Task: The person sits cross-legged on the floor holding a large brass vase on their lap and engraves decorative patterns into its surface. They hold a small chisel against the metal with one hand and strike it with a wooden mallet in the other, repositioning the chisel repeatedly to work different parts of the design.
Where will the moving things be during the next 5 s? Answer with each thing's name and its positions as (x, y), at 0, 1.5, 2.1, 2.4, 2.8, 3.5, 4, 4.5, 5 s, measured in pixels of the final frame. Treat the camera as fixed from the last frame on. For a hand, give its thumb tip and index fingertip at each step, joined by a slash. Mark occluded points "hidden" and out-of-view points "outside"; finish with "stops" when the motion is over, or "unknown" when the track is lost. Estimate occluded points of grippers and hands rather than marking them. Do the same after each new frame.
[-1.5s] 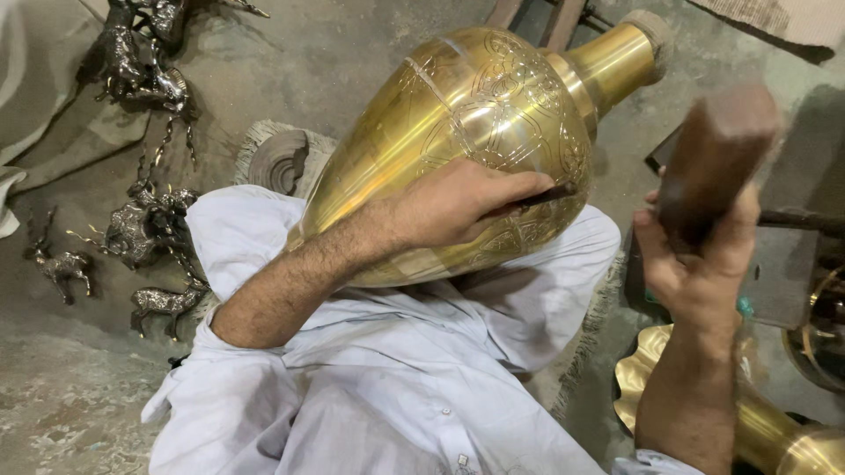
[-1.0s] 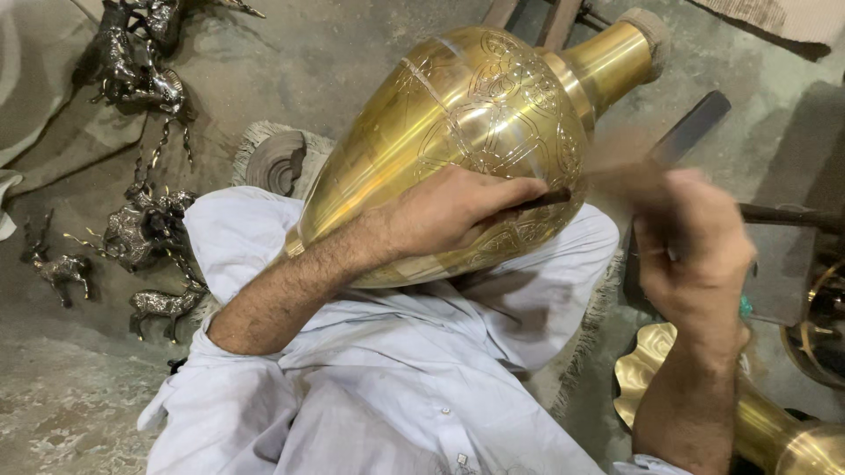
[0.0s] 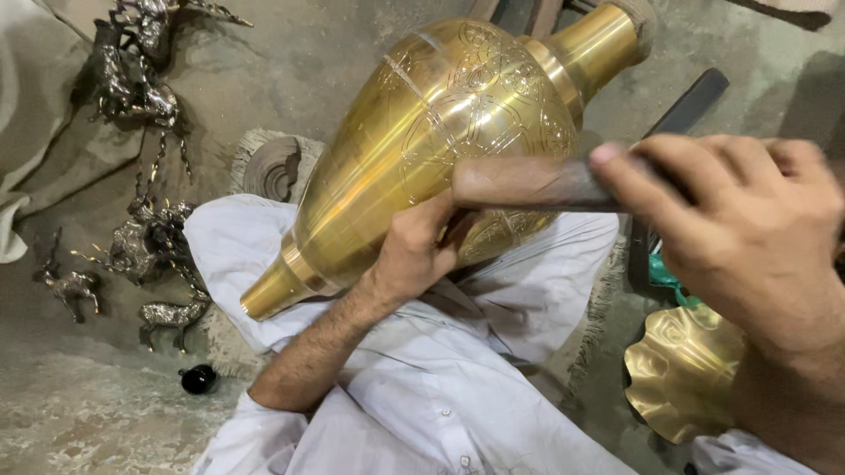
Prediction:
wooden mallet stick: (614, 185) (577, 148) (620, 153) (656, 187) (610, 200) (594, 242) (603, 279) (559, 245) (603, 272)
small dark metal chisel: (456, 224) hidden (481, 187) (510, 184) (527, 193) (546, 214) (532, 228) (537, 212) (544, 217)
left hand: (472, 222)/(470, 195) (469, 195)/(467, 171) (494, 190)/(493, 171) (501, 199)/(533, 167) (511, 196)/(554, 177) (514, 207)/(545, 204) (509, 212)/(535, 225) (514, 203)/(537, 214) (515, 208)/(554, 218)
right hand: (677, 189)/(618, 155) (618, 174)/(545, 113) (662, 166)/(630, 126) (635, 199)/(671, 149) (624, 221)/(647, 194) (574, 251)/(619, 234) (557, 258)/(623, 266) (515, 255)/(564, 236) (550, 263)/(620, 263)

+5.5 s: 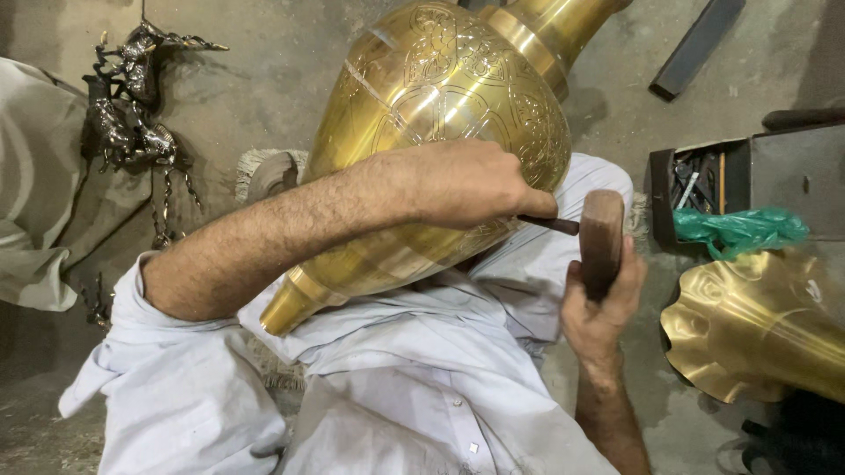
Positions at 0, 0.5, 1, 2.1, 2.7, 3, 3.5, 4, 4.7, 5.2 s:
wooden mallet stick: (601, 248) (644, 214) (582, 150) (497, 177) (516, 174) (526, 180) (553, 176) (546, 201) (559, 159) (598, 193)
small dark metal chisel: (544, 222) (502, 202) (405, 195) (409, 230) (408, 231) (409, 231) (446, 207) (419, 244) (378, 202) (450, 194)
left hand: (515, 209)/(551, 212) (474, 220)/(507, 188) (437, 208)/(427, 182) (429, 223)/(420, 211) (431, 223)/(431, 208) (430, 227)/(427, 213) (446, 228)/(451, 197) (436, 236)/(434, 208) (411, 211)/(393, 183) (445, 218)/(454, 178)
right hand: (572, 270)/(620, 240) (633, 239)/(676, 196) (641, 172)/(590, 127) (580, 195)/(471, 150) (590, 182)/(499, 147) (592, 199)/(511, 157) (608, 203)/(561, 153) (596, 204)/(549, 174) (568, 151)/(515, 106) (548, 230)/(552, 223)

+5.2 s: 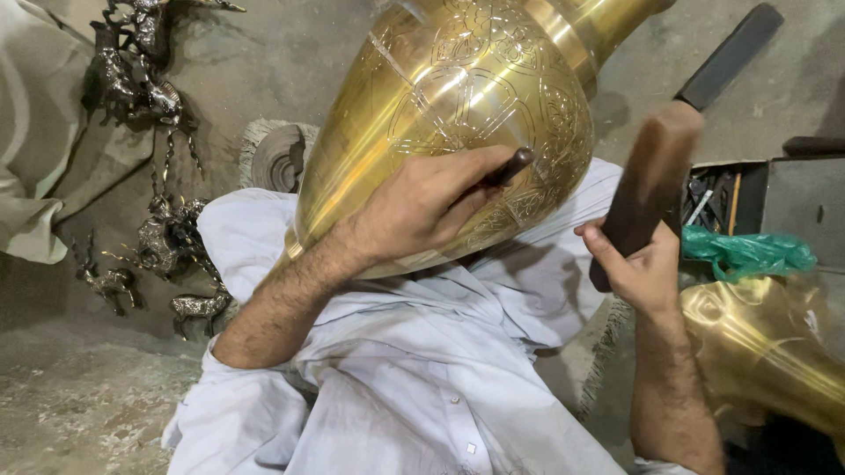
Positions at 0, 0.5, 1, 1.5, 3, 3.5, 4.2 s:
wooden mallet stick: (644, 198) (595, 202) (670, 225) (633, 193) (660, 205) (611, 223) (630, 317)
small dark metal chisel: (506, 170) (563, 208) (560, 198) (452, 228) (542, 202) (565, 223) (553, 252)
left hand: (494, 196)/(515, 153) (517, 203)/(571, 192) (512, 199)/(575, 181) (481, 207)/(484, 185) (511, 201)/(561, 189) (541, 217)/(563, 217) (522, 235)/(560, 256)
right hand: (584, 230)/(588, 224) (575, 231)/(602, 215) (637, 224)/(662, 216) (686, 201)/(685, 161) (667, 220)/(698, 191) (566, 239)/(591, 224) (565, 261)/(597, 261)

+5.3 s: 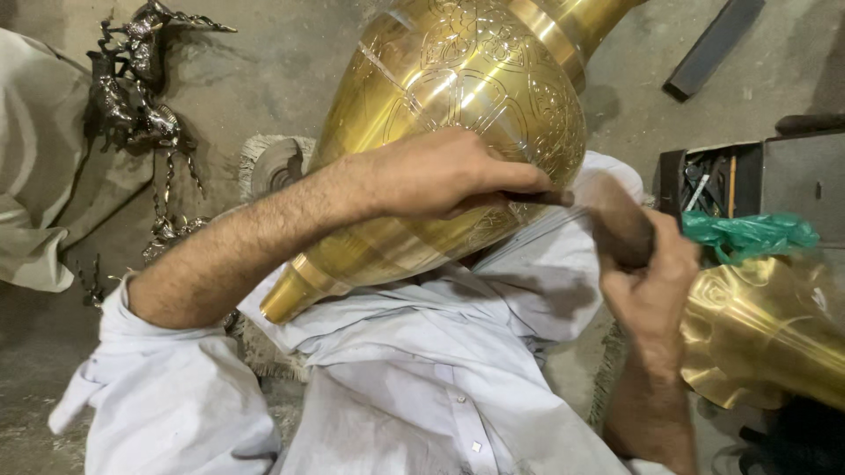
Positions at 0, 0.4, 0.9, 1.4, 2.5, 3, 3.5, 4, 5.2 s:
wooden mallet stick: (621, 224) (625, 161) (604, 161) (588, 187) (644, 223) (625, 175) (617, 159) (615, 162) (576, 207)
small dark metal chisel: (535, 198) (466, 179) (439, 211) (537, 207) (538, 201) (482, 190) (446, 198) (466, 184) (529, 208)
left hand: (511, 204)/(551, 190) (479, 203)/(479, 160) (464, 206)/(458, 184) (502, 204)/(545, 197) (509, 207)/(549, 193) (480, 207)/(504, 162) (463, 202)/(464, 161) (459, 207)/(466, 164) (488, 206)/(537, 195)
right hand: (610, 233)/(634, 222) (635, 189)/(654, 151) (676, 185)/(647, 116) (544, 216)/(567, 190) (596, 218)/(627, 207) (638, 197)/(655, 154) (638, 178)/(654, 122) (587, 201)/(613, 150) (565, 236)/(593, 225)

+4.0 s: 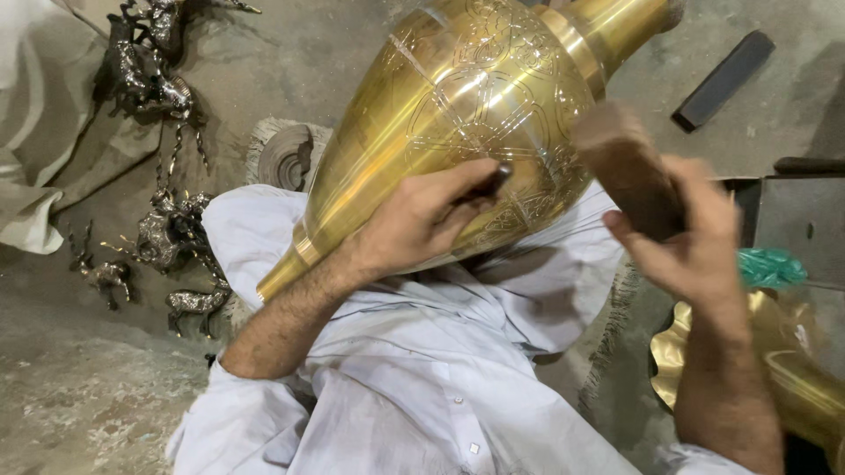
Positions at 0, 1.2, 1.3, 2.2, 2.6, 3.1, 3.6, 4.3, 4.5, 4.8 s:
wooden mallet stick: (634, 178) (586, 221) (648, 238) (623, 210) (522, 143) (582, 168) (625, 225) (636, 218) (618, 218) (600, 210)
small dark metal chisel: (488, 183) (546, 214) (552, 221) (466, 212) (427, 208) (487, 213) (552, 218) (534, 178) (540, 168) (557, 191)
left hand: (479, 206)/(492, 163) (505, 208)/(555, 202) (508, 210)/(558, 209) (460, 221)/(464, 181) (462, 212)/(441, 191) (465, 219)/(471, 195) (505, 208)/(559, 206) (512, 202)/(557, 167) (520, 199)/(552, 159) (532, 207)/(572, 181)
right hand: (603, 213)/(632, 166) (572, 248)/(600, 240) (574, 247)/(598, 245) (649, 226)/(657, 181) (585, 143)/(584, 118) (618, 171)/(616, 134) (589, 243)/(622, 231) (582, 247)/(615, 228) (568, 247)/(596, 233) (564, 246)/(597, 238)

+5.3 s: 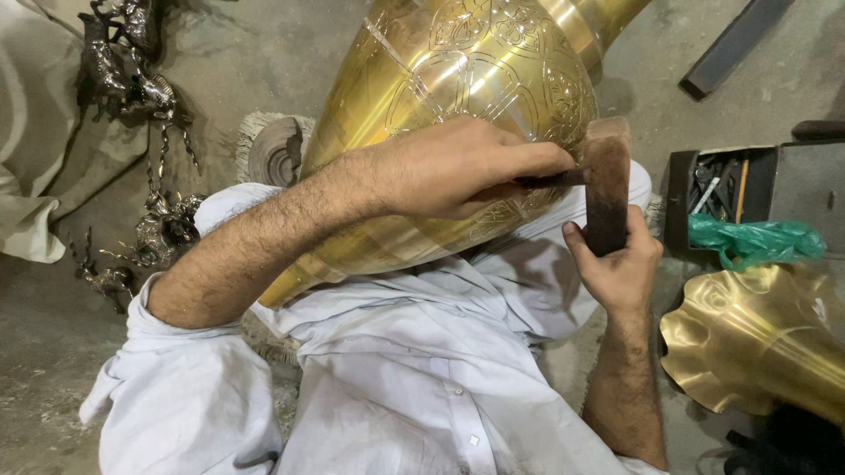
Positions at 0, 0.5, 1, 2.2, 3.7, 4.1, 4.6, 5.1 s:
wooden mallet stick: (606, 190) (626, 189) (608, 161) (691, 52) (596, 41) (592, 106) (570, 96) (550, 82)
small dark metal chisel: (548, 179) (531, 159) (509, 142) (476, 139) (457, 154) (431, 166) (435, 185) (435, 177)
left hand: (521, 202)/(567, 164) (514, 179)/(549, 143) (487, 173)/(518, 119) (471, 170)/(481, 121) (465, 184)/(458, 146) (458, 182)/(444, 149) (465, 180)/(455, 151) (461, 173)/(452, 142)
right hand: (568, 225)/(600, 211) (570, 226)/(598, 209) (574, 205)/(604, 184) (624, 129)/(653, 67) (568, 129)/(601, 55) (619, 122)/(628, 91) (592, 88)/(571, 69) (562, 101)/(550, 54)

